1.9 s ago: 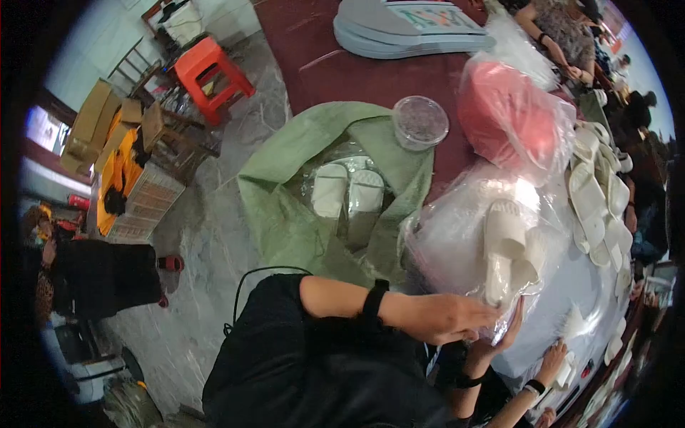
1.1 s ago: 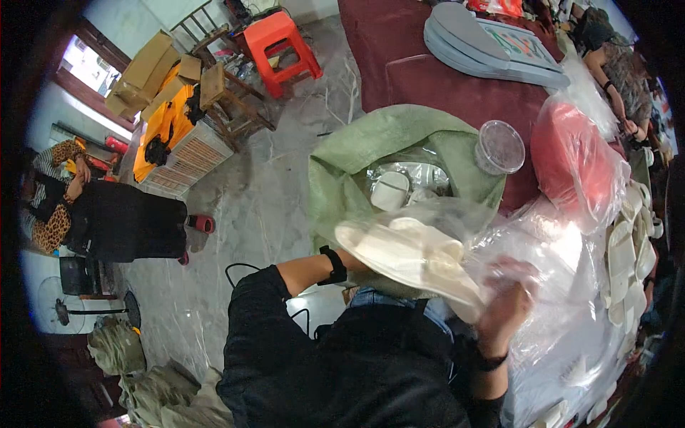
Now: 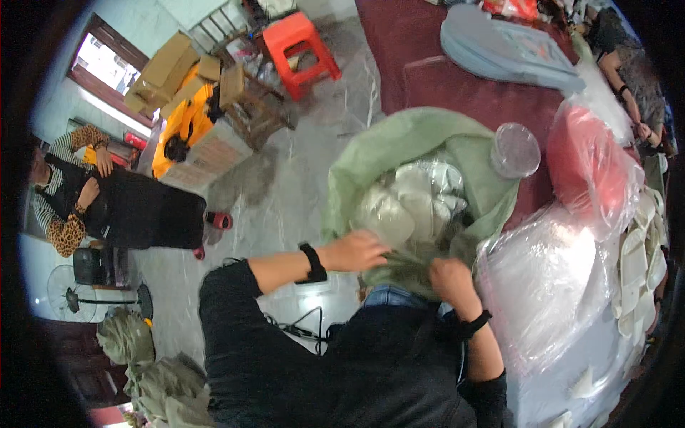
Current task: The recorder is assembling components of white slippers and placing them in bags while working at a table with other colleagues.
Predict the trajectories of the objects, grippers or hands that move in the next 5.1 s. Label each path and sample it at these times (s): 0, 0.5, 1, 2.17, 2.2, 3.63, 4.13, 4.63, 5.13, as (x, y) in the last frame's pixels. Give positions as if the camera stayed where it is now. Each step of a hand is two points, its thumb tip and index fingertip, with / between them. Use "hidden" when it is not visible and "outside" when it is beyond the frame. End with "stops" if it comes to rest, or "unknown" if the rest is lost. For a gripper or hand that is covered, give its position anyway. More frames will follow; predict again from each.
pair of white slippers in clear bag: (383, 217) (393, 206) (393, 206) (393, 206) (393, 206) hidden hidden hidden hidden
pair of white slippers: hidden hidden hidden (650, 264) (650, 264) (625, 229) (655, 228) (633, 283) (551, 289)
green woven sack: (420, 195) (405, 208) (403, 199) (617, 248) stops
left hand: (384, 262)/(385, 251) (345, 326)/(348, 337) (346, 324)/(354, 328) (515, 287)/(535, 276) (516, 289)/(538, 278) (621, 213)/(619, 203) (637, 206)/(634, 206) (629, 250)/(636, 239) (538, 235)/(538, 223)
right hand: (433, 271)/(437, 270) (458, 265)/(461, 267) (458, 266)/(461, 269) (518, 308)/(524, 300) (525, 311)/(531, 303) (529, 308)/(553, 308) (532, 304)/(556, 306) (534, 305)/(556, 304) (519, 303)/(552, 300)

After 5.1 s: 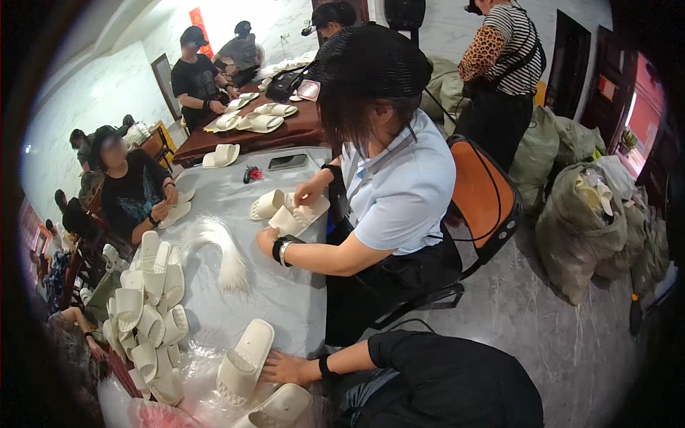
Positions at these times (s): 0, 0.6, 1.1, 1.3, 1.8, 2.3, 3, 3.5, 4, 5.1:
pair of white slippers: (257, 385) (258, 374) (257, 383) (254, 381) (262, 384) (253, 385) outside outside (324, 426) (295, 381)
clear plastic bag: (230, 394) (230, 394) (230, 394) (230, 394) (230, 394) (230, 394) (249, 406) (248, 404) (239, 409) (241, 423)
left hand: outside (274, 426)/(258, 421) outside/(287, 427) outside/(288, 426) outside/(290, 425) outside outside outside outside/(257, 427) (302, 421)/(280, 412)
right hand: (291, 390)/(259, 376) (270, 387)/(253, 369) (249, 377)/(243, 372) (248, 383)/(238, 376) (272, 384)/(251, 378) (267, 392)/(254, 388) (328, 426)/outside outside (329, 417)/(315, 419) (309, 385)/(297, 380)

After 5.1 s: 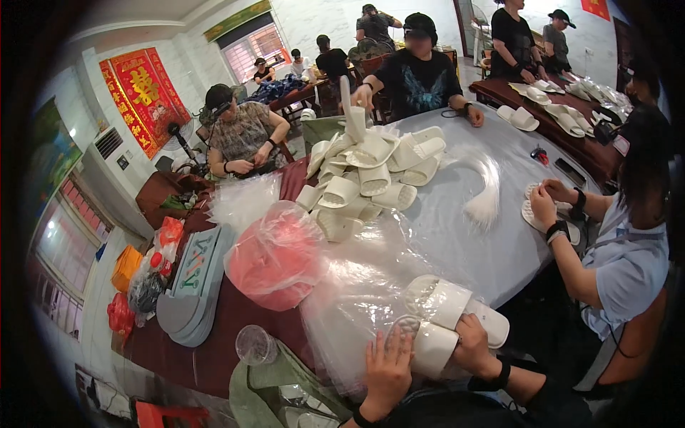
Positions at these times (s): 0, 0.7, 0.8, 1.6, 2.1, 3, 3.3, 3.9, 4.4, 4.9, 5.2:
pair of white slippers: (444, 324) (415, 303) (417, 300) (396, 292) (397, 292) (392, 291) (391, 287) (392, 281) (387, 282) (385, 280) (377, 282)
clear plastic bag: (375, 308) (384, 308) (385, 306) (382, 294) (385, 294) (386, 303) (385, 301) (386, 294) (388, 296) (385, 293) (377, 293)
left hand: (409, 354)/(408, 332) (422, 363)/(418, 337) (413, 358)/(394, 331) (375, 325)/(374, 317) (374, 327)/(371, 316) (380, 335)/(370, 315) (388, 337)/(373, 313) (389, 338)/(367, 312) (382, 339)/(359, 314) (383, 337)/(361, 311) (379, 338)/(376, 321)
right hand: (447, 338)/(448, 326) (415, 325)/(418, 307) (416, 323)/(419, 305) (401, 310)/(402, 291) (401, 355)/(394, 327) (425, 338)/(413, 315) (424, 323)/(418, 303) (413, 315)/(415, 296) (437, 337)/(441, 319) (418, 310)/(412, 292) (389, 333)/(386, 304)

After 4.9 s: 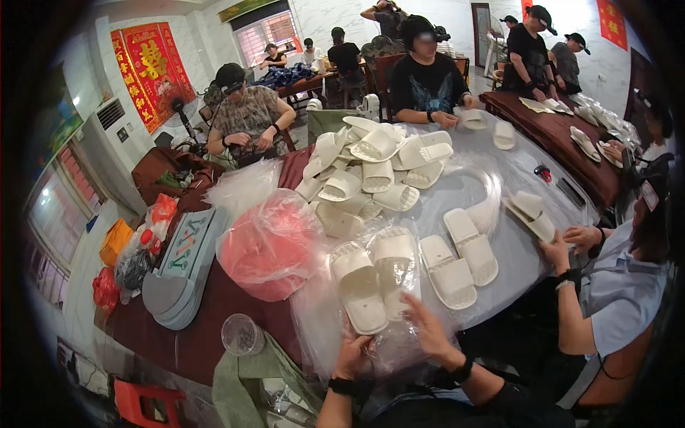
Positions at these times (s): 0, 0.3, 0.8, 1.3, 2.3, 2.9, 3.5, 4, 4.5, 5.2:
pair of white slippers: (376, 280) (368, 282) (365, 284) (367, 289) (307, 308) (236, 417) (291, 414) (272, 407) (266, 399) (266, 399)
clear plastic bag: (376, 293) (368, 293) (365, 293) (367, 297) (311, 317) (239, 420) (294, 419) (273, 409) (266, 399) (266, 399)
green woven sack: (264, 385) (264, 385) (264, 385) (264, 385) (264, 385) (264, 385) (264, 385) (264, 385) (252, 409) (259, 387)
left hand: (369, 338)/(349, 309) (365, 338)/(364, 321) (346, 335)/(362, 326) (363, 342)/(366, 330) (362, 380)/(360, 368) outside outside (285, 423)/(259, 421) (243, 415)/(217, 415) (245, 386)/(219, 386)
right hand: (408, 314)/(404, 295) (378, 334)/(377, 305) (356, 353)/(358, 327) (392, 343)/(392, 337) (395, 333)/(387, 317) (397, 328)/(389, 313) (397, 328)/(389, 312) (397, 328)/(388, 312) (395, 330)/(386, 313) (388, 333)/(384, 316)

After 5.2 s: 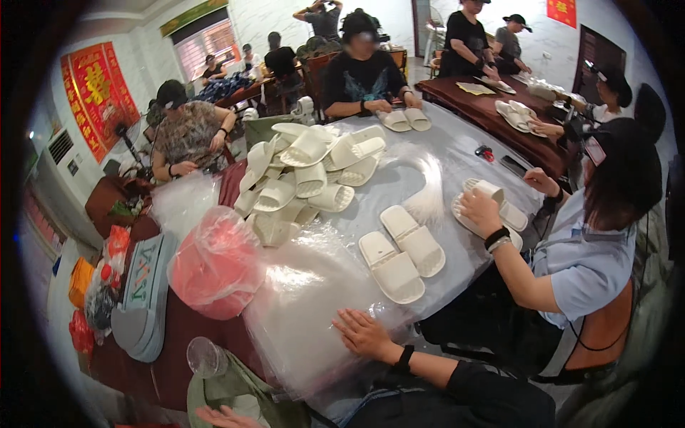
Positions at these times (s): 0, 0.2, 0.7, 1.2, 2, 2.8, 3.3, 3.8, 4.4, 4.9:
pair of white slippers: (402, 254) (402, 254) (402, 254) (402, 254) (402, 254) (402, 254) (402, 254) (400, 262) (395, 261) (367, 294)
left hand: (221, 407)/(199, 411) (271, 383)/(255, 375) (324, 358)/(315, 344) (339, 357)/(329, 341) (351, 367)/(352, 359) (304, 354)/(298, 346) (328, 357)/(318, 341) (329, 362)/(326, 346) (337, 358)/(327, 340) (336, 372)/(331, 363)
right hand: (344, 335)/(336, 320) (338, 337)/(330, 321) (339, 337)/(332, 321) (336, 338)/(326, 318) (328, 347)/(321, 335) (320, 417)/(309, 405) (387, 262)/(391, 245) (395, 267)/(411, 261) (417, 244)/(413, 255) (396, 272)/(379, 275)

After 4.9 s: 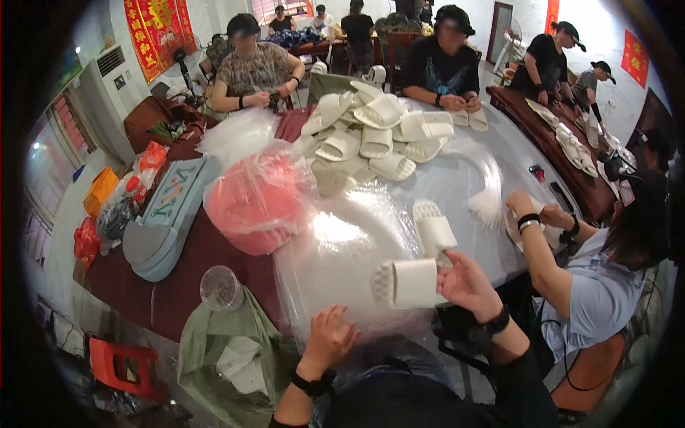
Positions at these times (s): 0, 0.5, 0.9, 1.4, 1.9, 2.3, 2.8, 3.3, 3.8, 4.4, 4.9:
pair of white slippers: (422, 263) (425, 262) (420, 253) (423, 275) (431, 349) (416, 317) (406, 302) (378, 291) (372, 286) (376, 284) (418, 257)
clear plastic bag: (348, 267) (348, 267) (348, 267) (348, 267) (376, 264) (372, 263) (367, 271) (362, 271) (356, 275) (355, 272) (366, 261)
left hand: (356, 335)/(355, 324) (357, 340)/(354, 315) (351, 336)/(354, 313) (344, 325)/(348, 314) (354, 295)/(350, 288) (341, 311)/(350, 291) (359, 316)/(364, 294) (362, 325)/(364, 303) (313, 309)/(307, 293) (307, 305)/(304, 294) (336, 308)/(324, 291)
right hand: (453, 252)/(435, 250) (408, 272)/(425, 243) (419, 249)/(430, 242) (436, 269)/(420, 270) (436, 332)/(423, 336) (414, 316)/(399, 315) (392, 317)/(384, 291) (364, 302)/(356, 283) (370, 283)/(362, 275) (374, 289)/(366, 282) (421, 267)/(412, 257)

